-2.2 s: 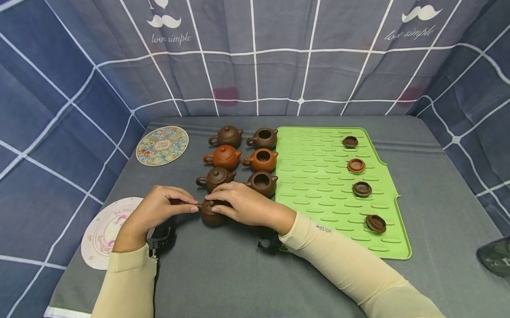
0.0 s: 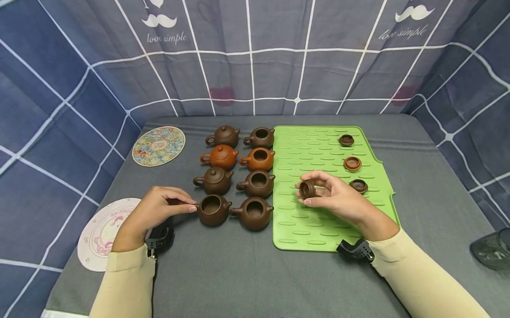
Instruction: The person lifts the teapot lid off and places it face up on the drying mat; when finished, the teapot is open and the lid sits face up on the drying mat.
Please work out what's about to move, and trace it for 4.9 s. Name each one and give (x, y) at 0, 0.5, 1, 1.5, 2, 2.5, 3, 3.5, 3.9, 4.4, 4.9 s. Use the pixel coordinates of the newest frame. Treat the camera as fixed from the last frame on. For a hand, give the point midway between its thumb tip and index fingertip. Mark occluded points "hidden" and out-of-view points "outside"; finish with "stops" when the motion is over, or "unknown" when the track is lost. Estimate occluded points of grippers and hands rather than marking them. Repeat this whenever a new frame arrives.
brown clay teapot lid: (307, 190) (310, 210) (311, 214) stops
brown clay teapot lid: (214, 176) (214, 176) (214, 176) (214, 176) (214, 176) (214, 176) (214, 176) (214, 176) (212, 177) (211, 177) (199, 178)
left hand: (192, 208) (192, 208) (192, 207) (192, 208) (192, 208) (194, 181) stops
right hand: (302, 192) (305, 215) (305, 217) (306, 217) (304, 216) (283, 196) (226, 188) (196, 173) (203, 173) (204, 173) (193, 175)

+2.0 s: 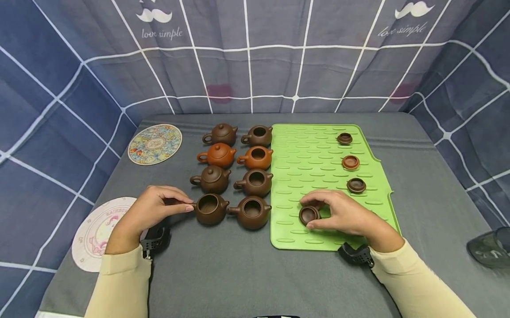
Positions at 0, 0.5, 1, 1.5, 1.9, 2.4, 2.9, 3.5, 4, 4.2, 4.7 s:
brown clay teapot lid: (212, 174) (212, 174) (212, 174) (212, 174) (209, 176) (208, 176) (195, 177) (210, 168) (266, 161) (288, 166) (309, 182)
left hand: (189, 208) (191, 180) stops
right hand: (302, 215) (281, 196) (223, 188) (193, 172) (200, 172) (201, 172) (190, 174) (207, 161) (261, 161) (282, 167) (305, 184)

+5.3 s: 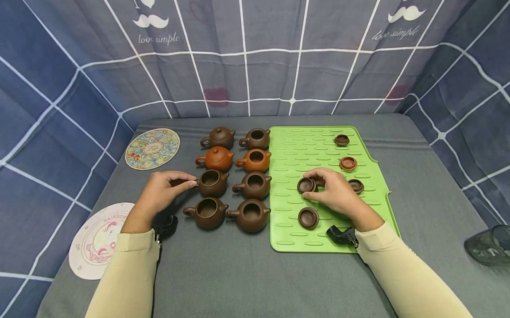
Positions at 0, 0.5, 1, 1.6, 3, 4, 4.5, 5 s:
orange clay teapot lid: (217, 155) (217, 155) (217, 155) (217, 155) (216, 154) (219, 154) (263, 142) (294, 144)
left hand: (192, 183) (192, 183) (192, 182) (192, 159) (201, 157) stops
right hand: (303, 187) (305, 187) (309, 180) (289, 164) (207, 152) (213, 148) (261, 136) (295, 140)

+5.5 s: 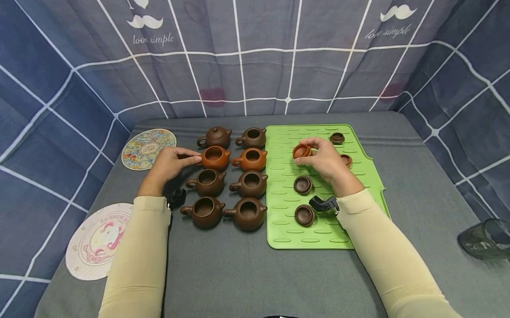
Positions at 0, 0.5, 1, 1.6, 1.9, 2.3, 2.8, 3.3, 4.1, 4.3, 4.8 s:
left hand: (197, 157) (197, 157) (197, 157) (197, 157) (196, 158) (197, 158) (192, 144) (198, 141) stops
right hand: (297, 152) (294, 160) (295, 159) (299, 155) (300, 149) (285, 143) (255, 133) (218, 131) (210, 130) (208, 130) (208, 124)

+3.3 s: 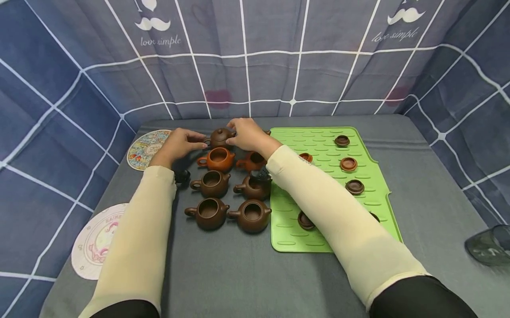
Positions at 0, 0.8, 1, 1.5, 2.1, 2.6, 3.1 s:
brown clay teapot lid: (221, 134) (219, 134) (218, 134) (214, 130) (244, 117) (294, 121) (303, 133)
right hand: (223, 133) (215, 132) (213, 131) (214, 126) (241, 110) (290, 121) (299, 135)

